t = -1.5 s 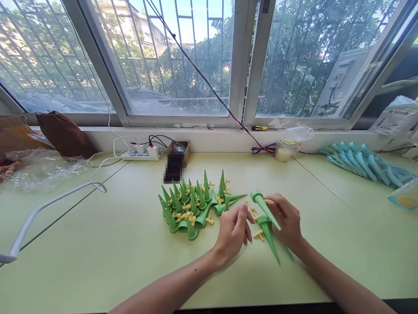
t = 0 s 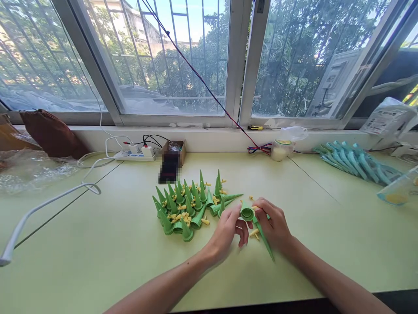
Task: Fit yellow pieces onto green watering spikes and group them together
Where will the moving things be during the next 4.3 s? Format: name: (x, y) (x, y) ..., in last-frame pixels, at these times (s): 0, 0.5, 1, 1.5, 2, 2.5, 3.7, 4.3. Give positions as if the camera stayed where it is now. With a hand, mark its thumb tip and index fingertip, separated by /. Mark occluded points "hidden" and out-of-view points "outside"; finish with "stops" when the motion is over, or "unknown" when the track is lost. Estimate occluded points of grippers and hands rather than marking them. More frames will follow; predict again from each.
green watering spike with yellow valve: (248, 214) (249, 207) (253, 204) (249, 213) (246, 208) (246, 214) (244, 230) (245, 231)
left hand: (244, 202)/(250, 223) (247, 212)/(254, 202) (243, 200)/(243, 217) (254, 208)/(251, 220) (249, 210)/(246, 222) (253, 208)/(248, 221) (244, 218)/(242, 223) (244, 213)/(242, 221)
right hand: (256, 207)/(254, 217) (258, 205)/(263, 219) (261, 200)/(257, 209) (257, 204)/(259, 217) (255, 205)/(259, 219) (253, 206)/(259, 220) (249, 204)/(246, 203) (249, 207)/(248, 209)

